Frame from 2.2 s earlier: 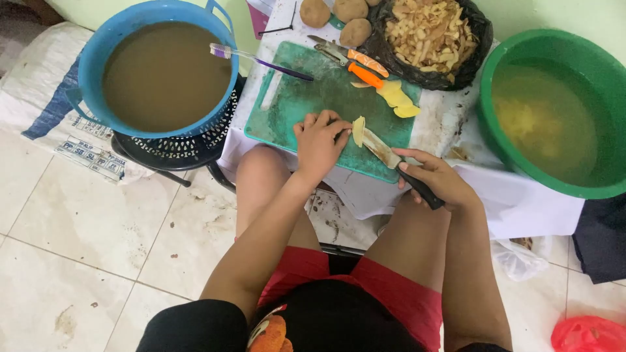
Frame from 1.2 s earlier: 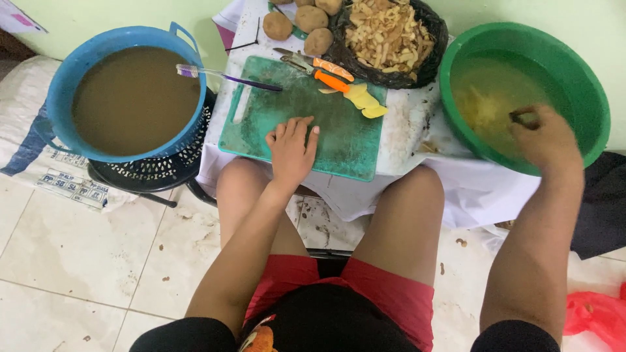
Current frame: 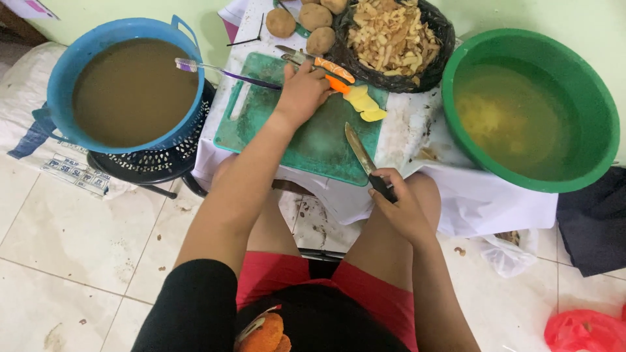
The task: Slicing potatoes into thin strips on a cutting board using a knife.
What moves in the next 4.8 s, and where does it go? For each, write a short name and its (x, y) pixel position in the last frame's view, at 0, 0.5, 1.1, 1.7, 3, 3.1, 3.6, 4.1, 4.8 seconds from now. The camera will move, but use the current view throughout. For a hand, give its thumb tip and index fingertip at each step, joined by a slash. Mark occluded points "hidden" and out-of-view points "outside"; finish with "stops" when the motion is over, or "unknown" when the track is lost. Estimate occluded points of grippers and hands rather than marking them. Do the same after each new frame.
black-handled kitchen knife: (370, 168) (372, 163) (330, 165) (330, 170) (332, 161) (334, 165) (365, 175) (359, 171) (423, 159)
small potato sliver: (329, 119) (334, 139) hidden hidden hidden hidden (324, 139) (321, 136) (395, 97)
left hand: (331, 91)/(324, 90) (324, 130)/(319, 134) (319, 141)/(316, 139) (318, 141)/(317, 142) (317, 138)/(317, 138) (317, 137)/(316, 139) (319, 139)/(321, 140) (305, 137)/(318, 137) (306, 135)/(315, 129)
right hand: (369, 192)/(370, 177) (380, 185)/(381, 172) (334, 182)/(333, 158) (333, 192)/(334, 166) (334, 179)/(335, 152) (337, 180)/(335, 156) (378, 179)/(369, 165) (370, 173)/(361, 162) (435, 161)/(430, 141)

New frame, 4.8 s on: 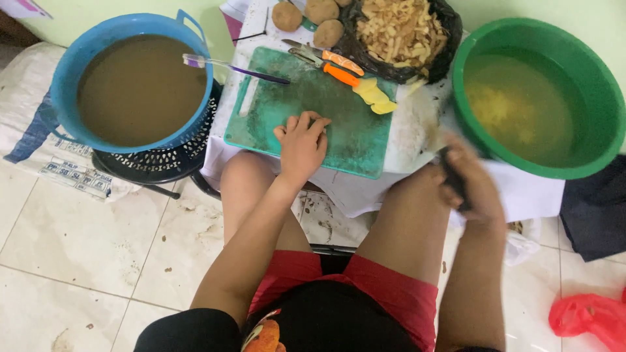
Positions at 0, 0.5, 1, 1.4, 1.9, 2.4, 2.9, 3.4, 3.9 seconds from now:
black-handled kitchen knife: (442, 152) (525, 123) (443, 140) (386, 158) (387, 159) (384, 157) (363, 160) (356, 159) (348, 149)
pale yellow potato slice: hidden hidden hidden hidden hidden (341, 125) (337, 133) (338, 138) (340, 144)
left hand: (321, 129)/(330, 123) (323, 132)/(328, 121) (328, 120)/(332, 110) (360, 103)/(361, 98) (366, 78)/(363, 79) (334, 120)/(330, 129) (336, 131)/(328, 136) (335, 139)/(338, 137) (337, 138)/(336, 136)
right hand: (455, 154)/(449, 133) (528, 133)/(524, 122) (435, 154)/(437, 127) (393, 184)/(391, 165) (390, 186)/(388, 165) (386, 181)/(386, 163) (375, 175)/(367, 160) (362, 178)/(360, 156) (352, 168)/(350, 144)

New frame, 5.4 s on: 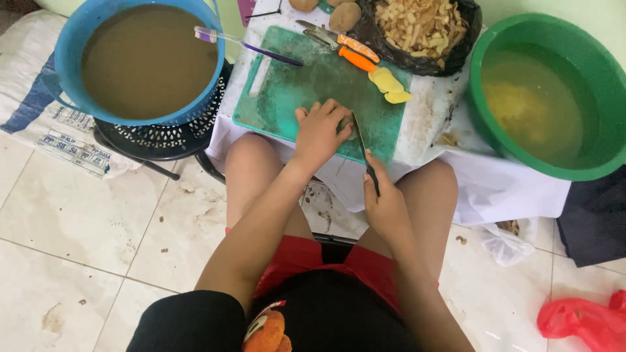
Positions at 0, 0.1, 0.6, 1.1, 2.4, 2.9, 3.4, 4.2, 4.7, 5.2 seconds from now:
black-handled kitchen knife: (365, 154) (364, 148) (362, 147) (365, 158) (357, 142) (364, 147) (361, 149) (361, 147) (360, 150) (356, 144)
right hand: (369, 175)/(367, 155) (368, 166)/(367, 144) (367, 164)/(365, 140) (368, 179)/(366, 153) (361, 158)/(358, 135) (367, 164)/(365, 140) (366, 166)/(363, 142) (366, 165)/(365, 143) (364, 171)/(361, 147) (359, 163)/(358, 137)

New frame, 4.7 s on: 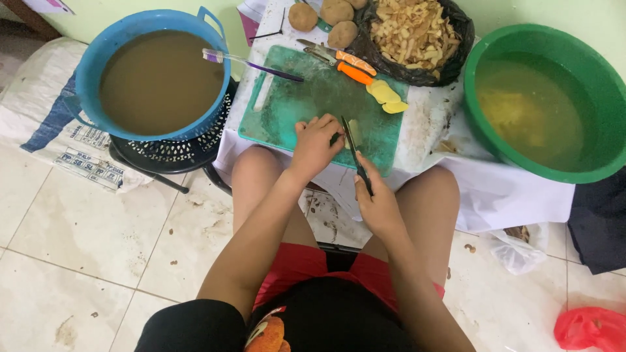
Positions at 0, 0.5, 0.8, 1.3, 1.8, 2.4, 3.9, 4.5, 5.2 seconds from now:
black-handled kitchen knife: (356, 157) (352, 152) (360, 159) (353, 158) (355, 163) (352, 159) (394, 164) (513, 125) (477, 115)
pale yellow potato slice: (352, 134) (353, 132) (353, 134) (354, 133) (354, 133) (354, 133) (360, 131) (496, 89) (528, 97)
left hand: (342, 135)/(341, 136) (341, 137)/(338, 137) (341, 138)/(340, 137) (340, 137)/(338, 137) (339, 137)/(339, 137) (338, 137)/(339, 137) (344, 130)/(344, 122) (340, 134)/(337, 119) (340, 128)/(338, 115)
right hand: (360, 178)/(358, 155) (355, 170)/(354, 145) (363, 175)/(362, 151) (358, 179)/(355, 155) (357, 180)/(355, 156) (355, 177)/(353, 155) (409, 167)/(396, 152) (519, 129)/(514, 128) (485, 146)/(487, 117)

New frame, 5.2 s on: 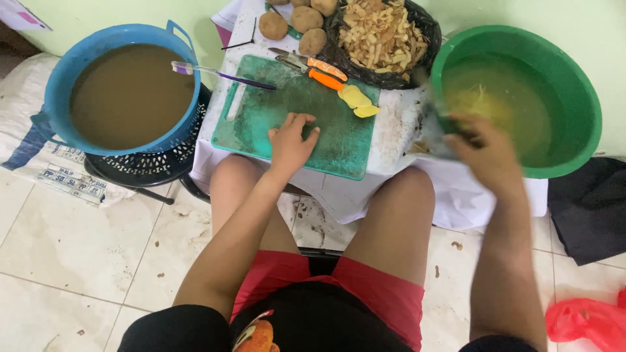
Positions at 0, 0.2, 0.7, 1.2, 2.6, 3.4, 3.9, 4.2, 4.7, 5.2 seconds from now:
black-handled kitchen knife: (442, 115) (402, 132) (411, 143) (409, 151) (334, 160) (336, 156) (332, 161) (332, 159) (332, 158) (328, 151)
yellow potato slice: hidden (358, 99) (365, 101) (372, 93) hidden hidden (325, 137) (325, 135) (331, 131) (331, 130)
left hand: (316, 132)/(313, 120) (322, 125)/(319, 118) (358, 102)/(359, 100) (368, 94)/(356, 98) (324, 135)/(319, 141) (325, 141)/(323, 138) (322, 139)/(319, 141) stops
right hand: (452, 144)/(452, 116) (408, 154)/(404, 137) (413, 161)/(414, 145) (410, 166)/(410, 151) (335, 176)/(337, 153) (338, 175)/(338, 152) (334, 181)/(334, 159) (335, 180)/(332, 156) (337, 177)/(335, 153) (331, 173)/(329, 150)

